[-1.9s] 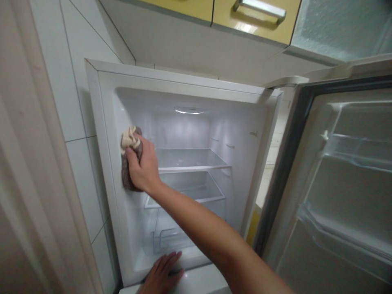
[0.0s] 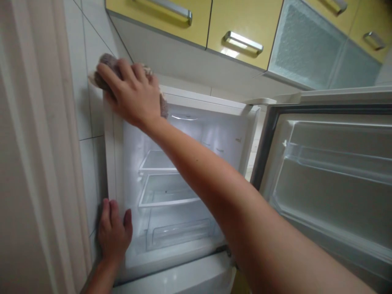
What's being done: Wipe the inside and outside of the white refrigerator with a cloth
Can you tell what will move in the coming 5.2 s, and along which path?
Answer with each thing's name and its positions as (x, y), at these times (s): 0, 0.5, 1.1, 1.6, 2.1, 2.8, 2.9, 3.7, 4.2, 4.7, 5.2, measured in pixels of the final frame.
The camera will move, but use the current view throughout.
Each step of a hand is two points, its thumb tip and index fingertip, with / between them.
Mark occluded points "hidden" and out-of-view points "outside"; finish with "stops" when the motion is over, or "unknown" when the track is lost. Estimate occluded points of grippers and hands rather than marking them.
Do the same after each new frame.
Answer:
brown and cream patterned cloth: (126, 82) (121, 208) (146, 274) (181, 261) (116, 185) (169, 258) (191, 256) (193, 256) (213, 254) stops
left hand: (130, 212)/(111, 203) (123, 259)/(109, 251) (127, 272)/(120, 273) (128, 264)/(117, 274) (121, 269)/(113, 270) (114, 274)/(107, 268) (118, 271)/(108, 269) stops
right hand: (106, 77)/(110, 75) (97, 232)/(93, 228) (140, 284)/(142, 261) (177, 248)/(177, 237) (111, 211)/(109, 189) (152, 277)/(152, 273) (174, 270)/(171, 265) (179, 274)/(175, 263) (201, 266)/(195, 257) stops

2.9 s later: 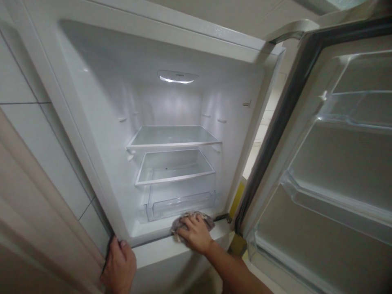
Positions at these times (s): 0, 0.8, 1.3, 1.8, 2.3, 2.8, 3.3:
brown and cream patterned cloth: (192, 224) (195, 224) (214, 222) stops
right hand: (177, 236)/(174, 231) (182, 238)/(178, 230) (202, 231)/(197, 224) stops

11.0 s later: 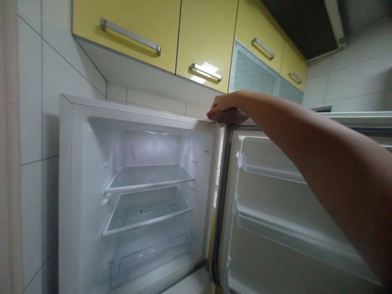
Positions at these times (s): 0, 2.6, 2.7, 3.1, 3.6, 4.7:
brown and cream patterned cloth: hidden (179, 121) (175, 120) (99, 99) (73, 127) (77, 156)

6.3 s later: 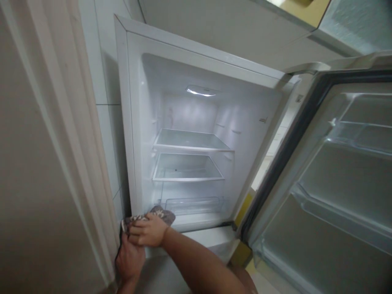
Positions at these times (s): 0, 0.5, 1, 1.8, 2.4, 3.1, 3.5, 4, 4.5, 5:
brown and cream patterned cloth: (148, 220) (192, 225) (160, 232) (159, 233) (213, 231) (211, 238) (169, 246) (222, 242) (250, 262) (247, 258)
left hand: (135, 235)/(124, 231) (133, 235)/(130, 224) (136, 234)/(128, 226) (136, 233)/(129, 226) (136, 232)/(129, 225) (136, 232)/(128, 225) (135, 231)/(128, 225) (136, 231)/(131, 222) unknown
right hand: (129, 238)/(132, 237) (178, 240)/(176, 225) (141, 249)/(140, 234) (141, 245)/(143, 233) (201, 234)/(201, 223) (195, 240)/(194, 231) (146, 266)/(151, 250) (207, 241)/(205, 234) (266, 225)/(247, 211) (286, 245)/(254, 222)

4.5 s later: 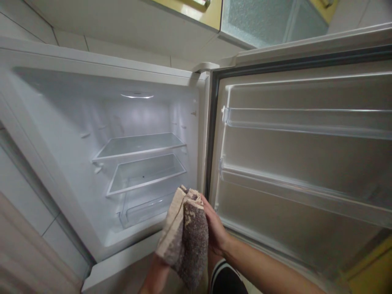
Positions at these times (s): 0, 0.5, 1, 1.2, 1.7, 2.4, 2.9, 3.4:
brown and cream patterned cloth: (185, 235) (188, 233) (179, 230) (180, 235) (160, 186) (136, 181) (150, 165) (127, 170)
right hand: (195, 201)/(188, 195) (211, 211)/(199, 202) (198, 229)/(194, 211) (197, 220)/(191, 217) (187, 216)/(188, 200) (138, 193)/(139, 180) (135, 168)/(141, 162) (114, 174)/(115, 168)

